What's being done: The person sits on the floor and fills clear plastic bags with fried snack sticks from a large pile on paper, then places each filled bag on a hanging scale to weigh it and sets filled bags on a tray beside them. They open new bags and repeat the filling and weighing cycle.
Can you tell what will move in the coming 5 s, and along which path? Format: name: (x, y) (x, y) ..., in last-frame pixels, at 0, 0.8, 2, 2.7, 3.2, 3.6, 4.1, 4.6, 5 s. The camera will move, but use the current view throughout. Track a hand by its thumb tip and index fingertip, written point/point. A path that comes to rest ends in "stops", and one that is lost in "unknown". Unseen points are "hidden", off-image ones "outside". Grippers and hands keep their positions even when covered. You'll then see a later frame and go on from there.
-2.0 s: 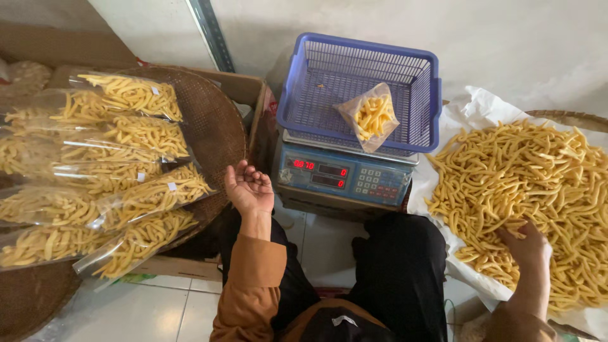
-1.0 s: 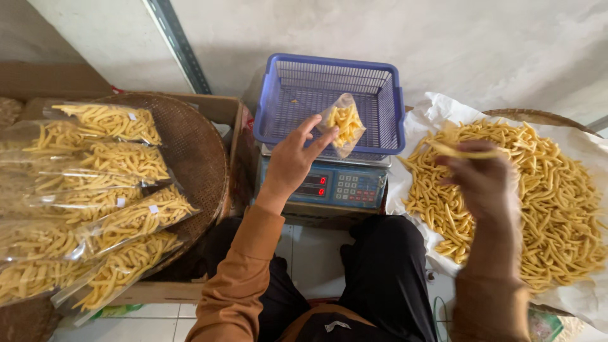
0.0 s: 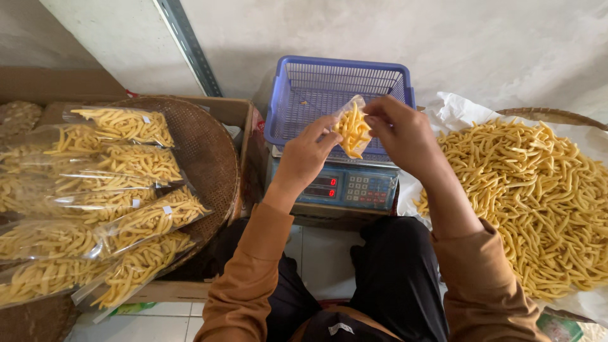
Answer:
clear plastic bag of snack sticks: (352, 129) (342, 153) (251, 97) (155, 162) (161, 163) stops
left hand: (334, 144)/(339, 135) (238, 186)/(229, 179) (196, 70)/(192, 74) (146, 156)/(135, 154) (205, 172)/(195, 165) (413, 260)/(419, 258) (457, 281)/(461, 275) (450, 280)/(449, 277) (450, 284)/(450, 281)
right hand: (369, 119)/(368, 108) (471, 242)/(480, 242) (380, 224)/(383, 223) (373, 227)/(374, 227) (384, 237)/(386, 235) (542, 329)/(551, 334) (462, 309)/(462, 306) (455, 301)/(456, 301) (500, 335)/(498, 336)

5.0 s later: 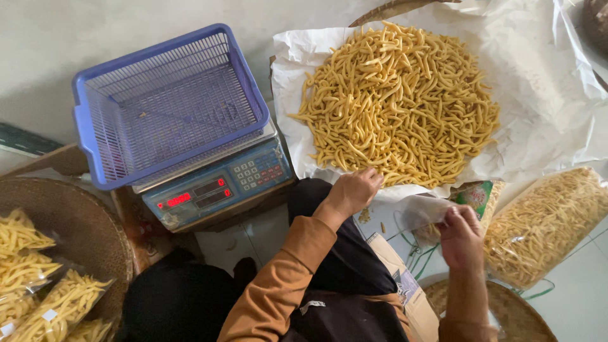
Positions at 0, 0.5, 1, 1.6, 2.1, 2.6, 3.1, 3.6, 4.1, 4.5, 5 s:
clear plastic bag: (421, 214) (404, 176) (423, 156) (407, 139) (422, 160) (454, 206) (409, 181) (408, 160) (386, 149) (363, 139) (355, 133)
left hand: (379, 185)/(377, 181) (391, 183)/(389, 168) (391, 166)/(384, 164) (390, 168)/(374, 172) (417, 205)/(416, 204) (436, 266)/(434, 262) (379, 158)/(369, 129) (376, 126)/(365, 103) (350, 116)/(339, 108) (304, 125)/(317, 116) (300, 124)/(317, 119)
right hand: (453, 211)/(451, 212) (415, 168)/(413, 172) (417, 148)/(412, 152) (391, 162)/(391, 156) (441, 196)/(436, 173) (463, 177)/(455, 153) (377, 174)/(385, 143) (387, 161)/(379, 134) (385, 168)/(376, 147) (396, 133)/(403, 118) (374, 146)/(370, 136)

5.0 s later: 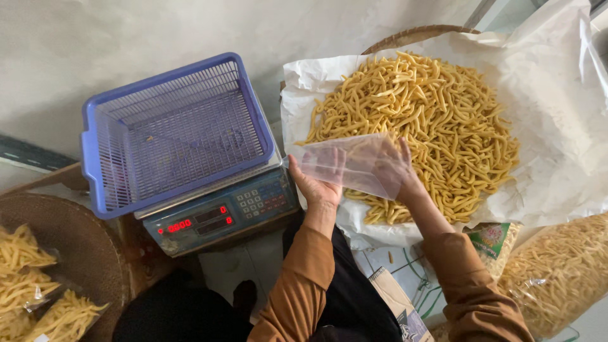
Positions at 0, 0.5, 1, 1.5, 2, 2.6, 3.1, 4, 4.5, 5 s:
clear plastic bag: (349, 165) (354, 162) (364, 155) (364, 151) (370, 143) (370, 157) (373, 147) (383, 144) (380, 146) (404, 152)
handful of yellow snack sticks: hidden hidden (473, 126) (420, 133) (344, 154) (352, 152) (345, 152) (353, 154) hidden hidden
handful of yellow snack sticks: hidden hidden hidden hidden hidden hidden (430, 124) (460, 96) (399, 143) hidden
left hand: (289, 156)/(310, 148) (292, 156)/(320, 139) (303, 154)/(315, 146) (300, 155)/(317, 143) (302, 154)/(329, 137) (316, 150)/(339, 137) (309, 147)/(334, 135) (317, 147)/(342, 137) (319, 148)/(342, 137) (358, 145)/(378, 144)
right hand: (371, 178)/(367, 167) (380, 172)/(378, 152) (466, 123)/(487, 114) (406, 143)/(426, 118) (455, 116)/(466, 108) (372, 154)/(381, 132) (423, 121)/(438, 112) (438, 112)/(472, 92) (423, 142)/(413, 139) (428, 151)/(414, 129)

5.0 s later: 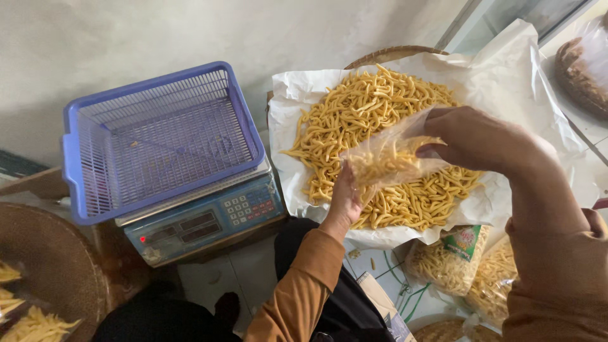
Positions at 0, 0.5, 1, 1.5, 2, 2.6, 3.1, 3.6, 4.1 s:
clear plastic bag: (391, 157) (401, 170) (396, 175) (389, 157) (354, 144) (366, 141) (370, 141) (382, 144) (373, 141)
handful of yellow snack sticks: hidden hidden hidden hidden hidden hidden (400, 173) (502, 89) (437, 98)
left hand: (347, 151)/(365, 151) (371, 173)/(365, 144) (337, 151)/(364, 150) (338, 153)/(364, 147) (308, 156)/(336, 146) (319, 155)/(340, 148) (324, 153)/(337, 145) (338, 148)/(344, 145) (330, 146)/(338, 142)
right hand: (416, 154)/(403, 134) (415, 177)/(386, 148) (409, 195)/(381, 150) (394, 144)/(376, 135) (377, 193)/(405, 161) (366, 199)/(383, 168) (383, 171)/(399, 156) (490, 91)/(510, 69) (427, 119)/(437, 81)

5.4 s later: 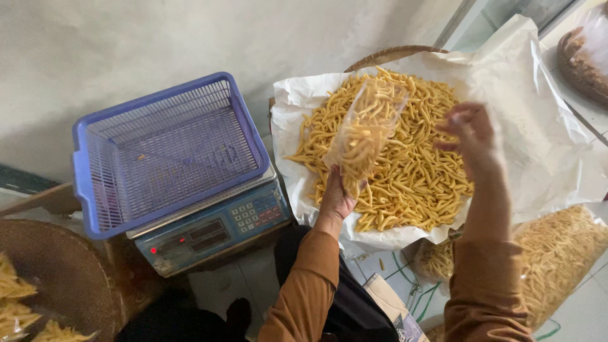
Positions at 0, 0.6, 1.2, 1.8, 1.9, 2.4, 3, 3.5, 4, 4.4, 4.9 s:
clear plastic bag: (366, 133) (370, 130) (365, 128) (382, 141) (384, 142) (385, 150) (377, 157) (382, 151) (335, 176) (195, 149) (140, 178)
handful of yellow snack sticks: hidden hidden (388, 161) (494, 73) (466, 75) (428, 124) hidden hidden hidden hidden hidden
left hand: (332, 155)/(348, 145) (338, 155)/(344, 144) (336, 155)/(339, 145) (359, 157)/(351, 142) (358, 157)/(349, 144) (358, 160)/(346, 143) (353, 163)/(353, 146) (333, 167)/(355, 148) (269, 224)/(292, 195) (188, 264)/(198, 251) (162, 259)/(165, 253)
right hand: (447, 121)/(453, 110) (361, 178)/(391, 139) (371, 172)/(379, 151) (471, 71)/(502, 59) (443, 82)/(470, 63) (424, 129)/(421, 117) (397, 143)/(389, 130) (409, 131)/(420, 104) (315, 145)/(324, 132) (126, 123)/(133, 119) (136, 205)/(113, 174)

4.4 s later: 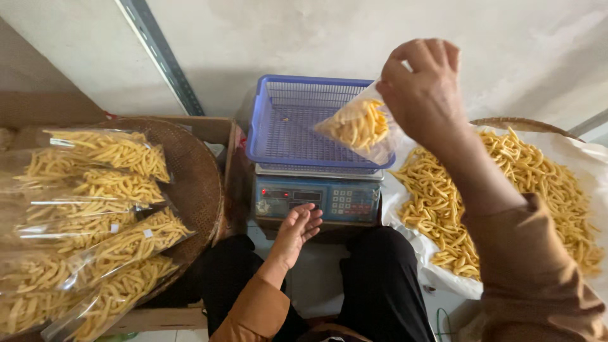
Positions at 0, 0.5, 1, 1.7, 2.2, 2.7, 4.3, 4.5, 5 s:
clear plastic bag: (361, 125) (296, 133) (296, 133) (296, 133) (297, 131) (282, 110) (105, 245) (112, 240) (109, 232)
left hand: (306, 212)/(312, 207) (280, 200)/(281, 198) (229, 204)/(230, 203) (222, 164)/(218, 157) (267, 145)/(279, 129) (271, 74)/(265, 78) (66, 250)/(47, 260) (82, 235)/(53, 229) (84, 213)/(77, 215)
right hand: (378, 80)/(386, 78) (324, 142)/(328, 114) (428, 201)/(433, 196) (460, 246)/(468, 245) (455, 245)/(460, 245) (452, 238)/(456, 237) (389, 198)/(387, 197) (340, 204)/(339, 204) (341, 206)/(342, 207)

